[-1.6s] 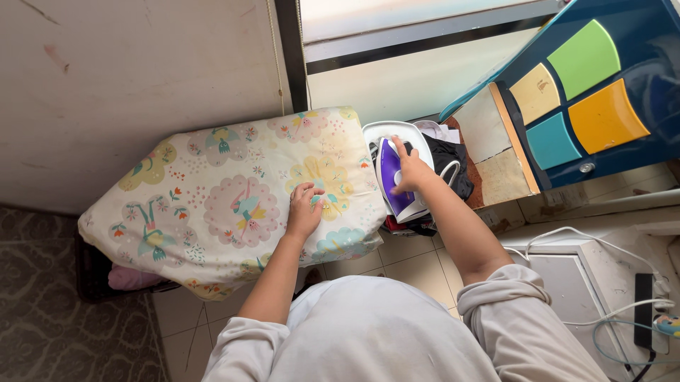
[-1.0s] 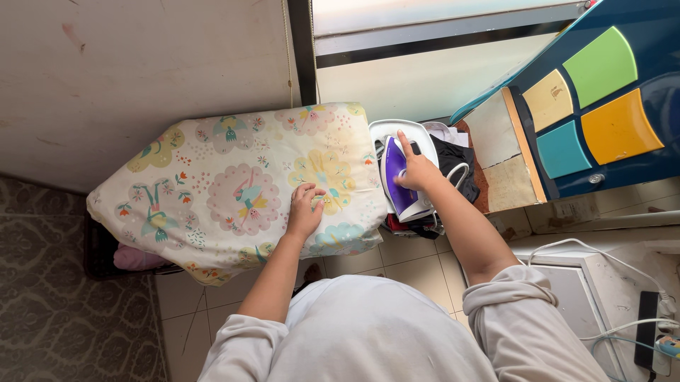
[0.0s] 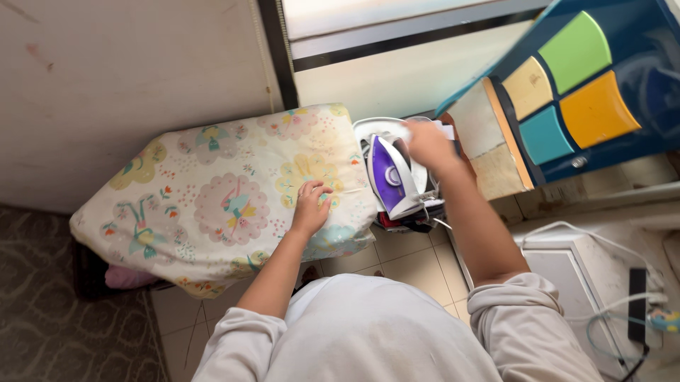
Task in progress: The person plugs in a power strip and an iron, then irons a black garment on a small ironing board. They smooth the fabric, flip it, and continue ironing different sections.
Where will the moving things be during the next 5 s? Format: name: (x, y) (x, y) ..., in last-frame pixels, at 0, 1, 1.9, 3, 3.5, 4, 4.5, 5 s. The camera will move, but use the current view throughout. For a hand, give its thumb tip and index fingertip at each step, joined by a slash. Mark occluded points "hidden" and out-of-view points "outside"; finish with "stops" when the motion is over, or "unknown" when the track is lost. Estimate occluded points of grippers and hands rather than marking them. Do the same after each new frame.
purple and white iron: (392, 177) (373, 150) (343, 162) stops
black pleated skirt: (437, 157) (437, 157) (437, 157) (423, 150) (415, 108) (321, 163) (240, 226) (199, 257)
small black garment: hidden (421, 200) (421, 200) (481, 163) (460, 124) (433, 167) stops
left hand: (329, 201)/(330, 193) (396, 151)/(384, 150) (414, 165)/(411, 154) (419, 165)/(415, 166) (370, 119)/(379, 112) (249, 157)/(265, 144) (252, 228)/(239, 203) (156, 187)/(152, 177)
right hand: (407, 147)/(407, 124) (400, 234)/(396, 229) (423, 170)/(418, 163) (495, 154)/(490, 150) (445, 153)/(449, 132) (357, 168)/(359, 136) (267, 227)/(256, 208) (301, 216)/(303, 195)

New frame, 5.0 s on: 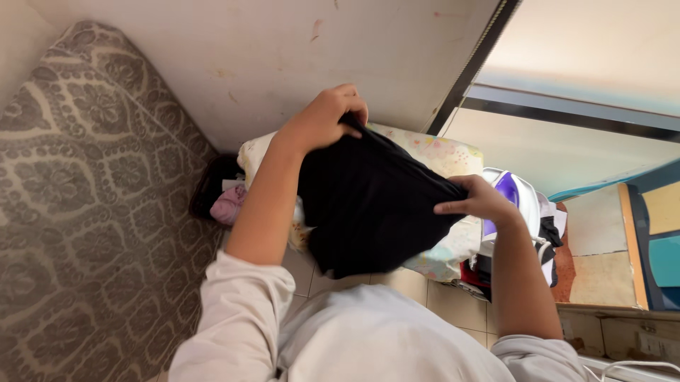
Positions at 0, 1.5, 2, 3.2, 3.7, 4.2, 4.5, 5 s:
purple and white iron: (504, 199) (488, 203) (492, 183) (374, 207) (448, 191) (362, 165) (413, 155) (398, 217)
black pleated skirt: (370, 199) (364, 178) (365, 169) stops
left hand: (355, 135)/(360, 125) (337, 235)/(321, 238) (332, 231)/(316, 198) (331, 236)/(326, 200) (323, 223)/(311, 199) (325, 216)/(312, 184) (325, 220)/(312, 188) (354, 244)/(337, 198)
right hand: (439, 209)/(442, 194) (472, 205)/(480, 193) (492, 182)/(503, 160) (376, 204)/(386, 193) (438, 191)/(458, 188) (358, 166)/(373, 157) (408, 155)/(425, 150) (396, 222)/(414, 216)

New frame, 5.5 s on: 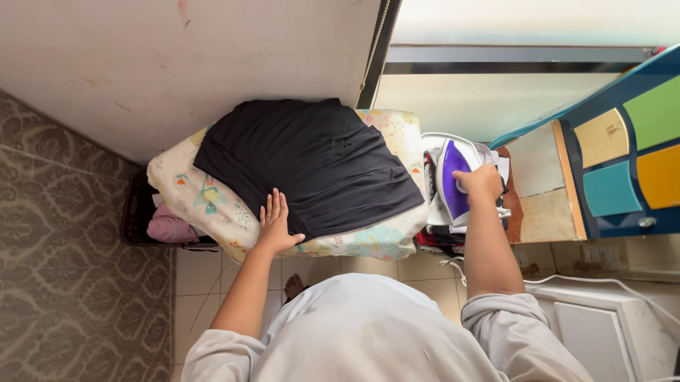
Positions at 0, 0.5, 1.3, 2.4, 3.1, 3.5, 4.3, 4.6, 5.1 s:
purple and white iron: (457, 184) (451, 171) (471, 159) (438, 169) (321, 180) (377, 136) (327, 137) (357, 145) (389, 170)
black pleated skirt: (308, 167) (306, 155) (292, 129) (299, 152) stops
left hand: (302, 237)/(280, 192) (280, 229)/(280, 216) (276, 170)/(255, 165) (284, 201)/(267, 184) (284, 200)/(270, 180) (288, 202)/(272, 180) (287, 205)/(258, 184) (288, 205)/(260, 184) (312, 208)/(288, 183)
right hand: (452, 175)/(470, 184) (441, 161)/(468, 149) (372, 112)/(364, 85) (431, 160)/(446, 138) (326, 183)/(329, 158) (379, 125)/(390, 110) (338, 127)/(350, 114) (362, 138)/(381, 126) (387, 167)/(404, 156)

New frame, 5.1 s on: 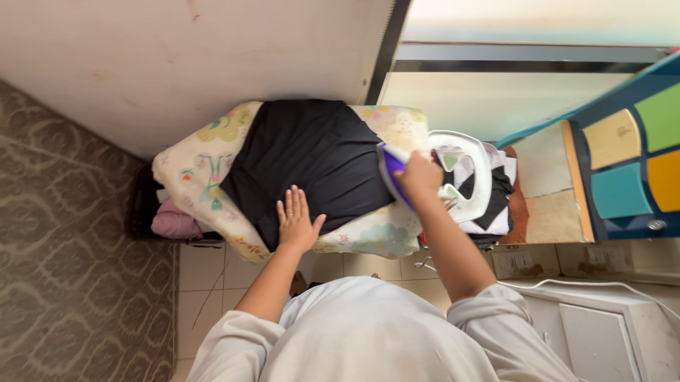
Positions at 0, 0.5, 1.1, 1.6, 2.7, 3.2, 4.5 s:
purple and white iron: (402, 176) (465, 184) (480, 174) (480, 174) (461, 178) (430, 162) (373, 180)
black pleated skirt: (305, 167) (305, 167) (305, 167) (326, 153) (342, 164) stops
left hand: (323, 215)/(298, 190) (353, 213)/(336, 187) (278, 172)/(261, 158) (259, 169)/(250, 161) (341, 196)/(342, 186) (330, 196)/(320, 175) (326, 203)/(306, 179)
right hand: (398, 173)/(415, 162) (456, 176)/(478, 173) (369, 153)/(368, 126) (302, 127)/(275, 125) (460, 166)/(474, 146) (420, 160)/(431, 137) (375, 182)/(385, 167)

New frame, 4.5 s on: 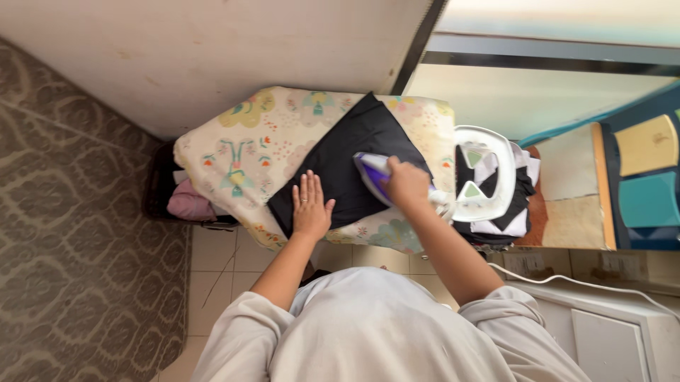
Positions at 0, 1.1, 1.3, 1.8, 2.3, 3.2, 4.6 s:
purple and white iron: (385, 179) (479, 202) (479, 202) (479, 202) (479, 202) (479, 202) (450, 157)
black pleated skirt: (351, 164) (366, 164) (374, 165) (367, 174) (399, 109) (373, 165) (366, 167)
left hand: (333, 200)/(314, 176) (302, 200)/(287, 194) (318, 189)/(300, 181) (347, 172)/(348, 155) (370, 137)/(384, 114) (351, 169)/(336, 164) (339, 198)/(334, 189)
right hand: (383, 181)/(394, 166) (380, 211)/(373, 184) (337, 229)/(329, 194) (397, 170)/(392, 159) (439, 134)/(428, 113) (409, 174)/(417, 168) (444, 140)/(463, 134)

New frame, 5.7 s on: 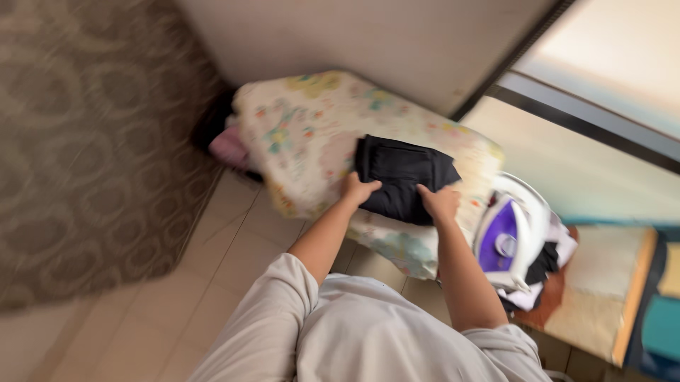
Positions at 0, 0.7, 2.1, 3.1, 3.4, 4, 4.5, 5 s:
purple and white iron: (504, 242) (504, 242) (504, 242) (509, 222) (507, 228) (543, 223) (495, 247) (495, 247)
black pleated skirt: (403, 178) (228, 184) (227, 148) stops
small black garment: (544, 262) (544, 262) (544, 262) (544, 262) (574, 225) outside (559, 232) (492, 204)
left hand: (378, 183)/(357, 176) (199, 190)/(188, 179) (260, 150)/(257, 136) (508, 202)/(513, 194) (516, 194)/(520, 189) (539, 192)/(546, 174) (447, 187)/(449, 172) (402, 197)/(406, 187)
right hand: (419, 185)/(444, 191) (233, 181)/(251, 168) (284, 157)/(289, 150) (512, 243)/(515, 239) (500, 232)/(517, 222) (596, 199)/(603, 193) (475, 183)/(494, 185) (516, 156)/(524, 163)

